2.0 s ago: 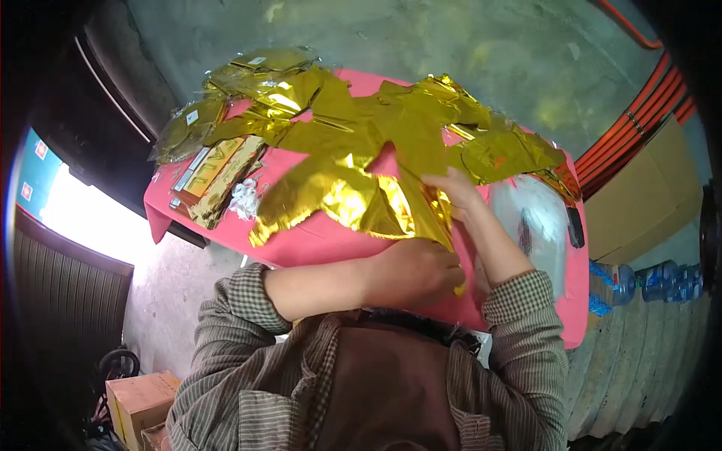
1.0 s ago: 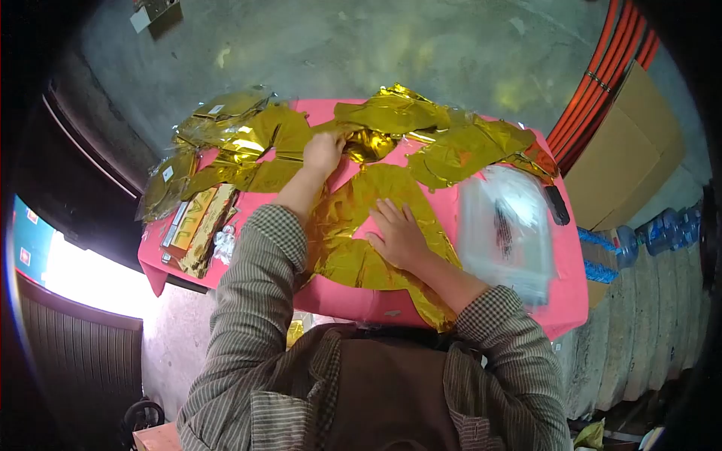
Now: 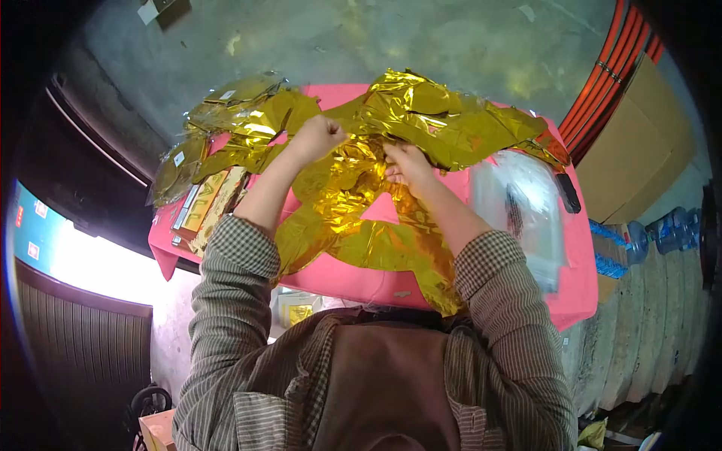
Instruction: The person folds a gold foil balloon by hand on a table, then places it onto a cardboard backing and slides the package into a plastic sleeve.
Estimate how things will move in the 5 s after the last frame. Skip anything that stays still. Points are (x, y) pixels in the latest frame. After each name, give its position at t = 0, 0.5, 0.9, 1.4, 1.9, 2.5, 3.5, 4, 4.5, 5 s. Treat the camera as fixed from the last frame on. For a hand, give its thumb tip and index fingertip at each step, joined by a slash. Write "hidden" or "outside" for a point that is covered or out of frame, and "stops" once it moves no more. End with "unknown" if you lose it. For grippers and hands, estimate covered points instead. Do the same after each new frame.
gold foil letter balloon: (355, 152) (339, 124) (203, 82) (375, 197) (356, 236) (357, 219) (295, 165) (379, 211) (369, 214) (363, 231)
crumpled gold foil balloon: (404, 113) (406, 113) (380, 130) (370, 138) (364, 142) (364, 142) (364, 142) (364, 142) (354, 100) (375, 117)
left hand: (351, 141)/(337, 144) (333, 83)/(336, 86) (178, 52)/(187, 51) (397, 259)/(388, 254) (400, 298)/(394, 281) (355, 241)/(354, 226) (299, 193)/(300, 177) (388, 284)/(381, 250) (365, 276)/(368, 242) (385, 256)/(394, 219)
right hand: (382, 147)/(386, 147) (376, 134)/(381, 133) (377, 119)/(382, 118) (396, 133)/(402, 137) (384, 179)/(384, 178) (385, 174)/(380, 168) (407, 155)/(399, 167) (387, 152)/(397, 157) (381, 93)/(379, 95) (379, 152)/(377, 132)

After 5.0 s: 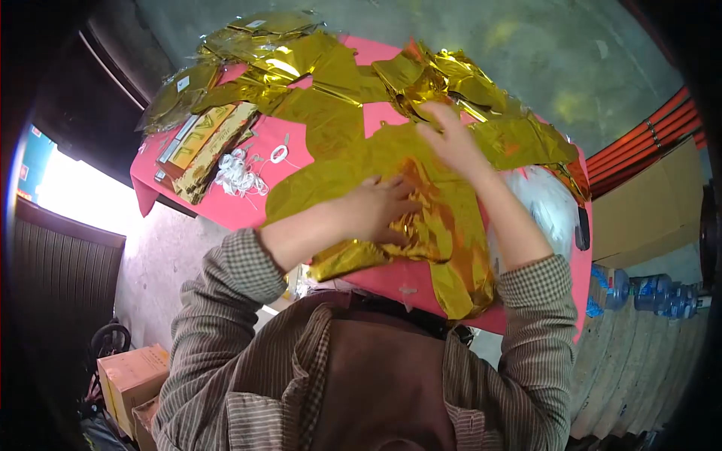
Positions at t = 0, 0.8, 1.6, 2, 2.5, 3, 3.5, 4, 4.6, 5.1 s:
gold foil letter balloon: (378, 209) (366, 232) (368, 218) (368, 218) (368, 218) (368, 218) (366, 215) (377, 212) stops
left hand: (397, 244)/(415, 205) (341, 267)/(337, 220) (345, 149)/(346, 122) (360, 188)/(367, 157) (357, 182)/(365, 150) (349, 190)/(360, 166) (360, 193)/(368, 169) (407, 182)/(416, 160) (407, 189)/(418, 161) unknown
right hand: (419, 127)/(422, 105) (414, 186)/(430, 152) unknown

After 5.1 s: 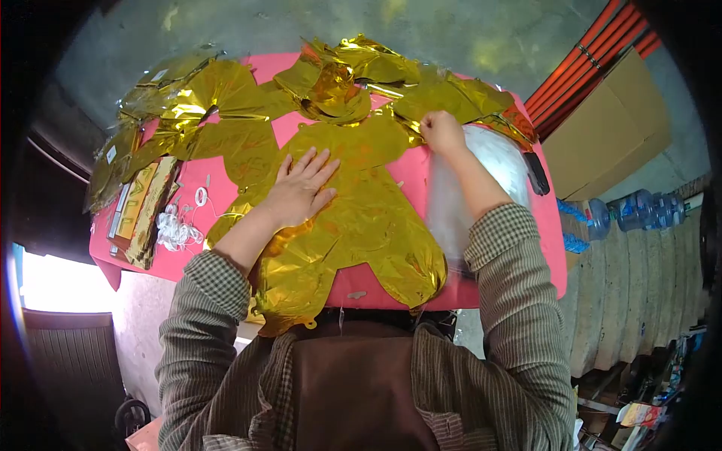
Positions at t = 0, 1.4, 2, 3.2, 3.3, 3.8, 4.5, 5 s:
gold foil letter balloon with rounded lobes: (449, 104) (451, 105) (451, 102) (579, 79) (609, 80) (551, 70) (383, 197) (337, 217)
right hand: (423, 126)/(425, 128) (422, 127)/(427, 129) (420, 129)/(426, 131) (630, 74)/(633, 76) (652, 83)/(654, 81) (613, 20)/(604, 14) (294, 293)/(278, 283) (352, 212)/(347, 175)

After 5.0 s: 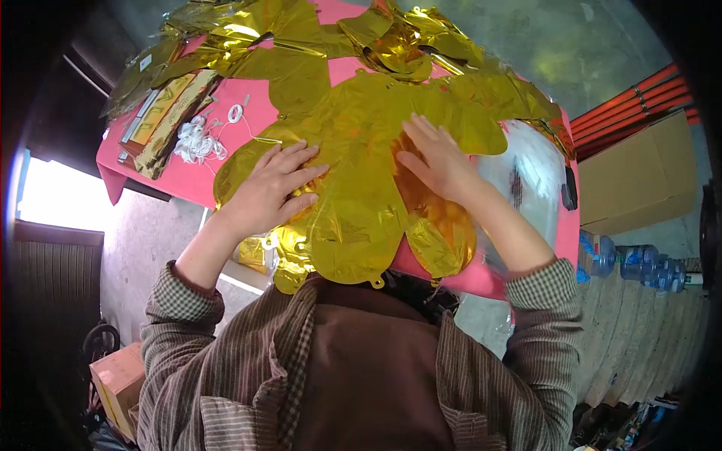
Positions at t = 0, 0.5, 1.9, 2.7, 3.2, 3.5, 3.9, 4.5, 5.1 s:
gold foil letter balloon with rounded lobes: (372, 169) (354, 165) (328, 165) (338, 160) stops
left hand: (308, 198)/(322, 167) (308, 197)/(314, 151) (267, 210)/(276, 191) (267, 212)/(280, 193) (266, 204)/(279, 176) (299, 130)/(309, 112) (381, 107)/(385, 103) (394, 119)/(397, 107) (395, 122)/(405, 108)
right hand: (397, 165)/(400, 127) (360, 153)/(365, 113) unknown

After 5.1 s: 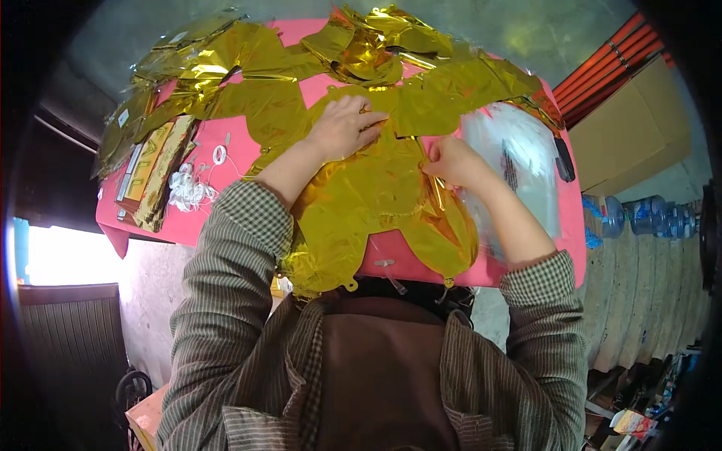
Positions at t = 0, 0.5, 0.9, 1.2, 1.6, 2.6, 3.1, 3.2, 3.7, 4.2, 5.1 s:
gold foil letter A balloon: (420, 212) (415, 199) (344, 190) (336, 178) (346, 195) (420, 198) (424, 202) (418, 209) (415, 208) (418, 207) (333, 178)
right hand: (427, 170)/(439, 169) (410, 145)/(412, 124) (307, 142)/(304, 105) (393, 116)/(397, 120) (368, 113)/(380, 86) (413, 86)/(441, 79) (424, 85)/(435, 71) (403, 82)/(408, 66) (439, 124)/(450, 120) (427, 177)/(440, 176) (370, 125)/(393, 100)

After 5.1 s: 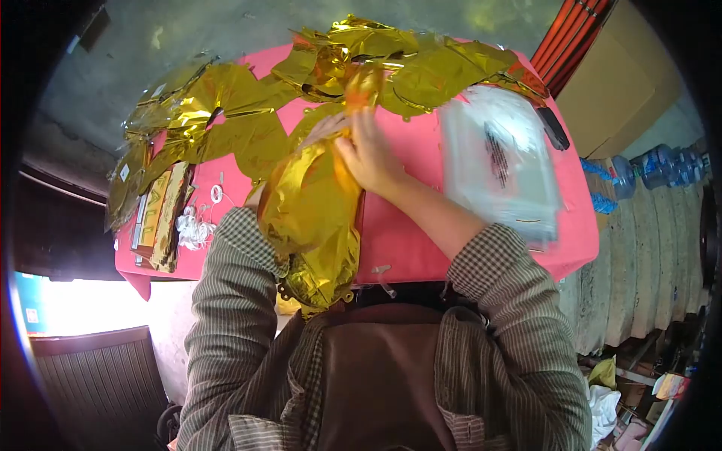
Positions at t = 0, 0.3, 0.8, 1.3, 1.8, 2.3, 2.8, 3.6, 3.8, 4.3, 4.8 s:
gold foil letter A balloon: (316, 197) (312, 209) (312, 217) (311, 217) (314, 206) (314, 206) (314, 206) (314, 206) (314, 206) (314, 206) (275, 232)
left hand: (351, 144)/(363, 117) (358, 130)/(369, 109) (354, 117)/(363, 103) (341, 147)/(349, 135) (345, 131)/(346, 127) (351, 113)/(356, 97) (284, 65)/(287, 60) (369, 122)/(369, 106) (369, 119)/(370, 98) (359, 107)/(367, 83) (254, 202)/(246, 192)
right hand: (344, 139)/(363, 110) (322, 152)/(329, 117) (346, 179)/(354, 140) (338, 198)/(352, 152) stops

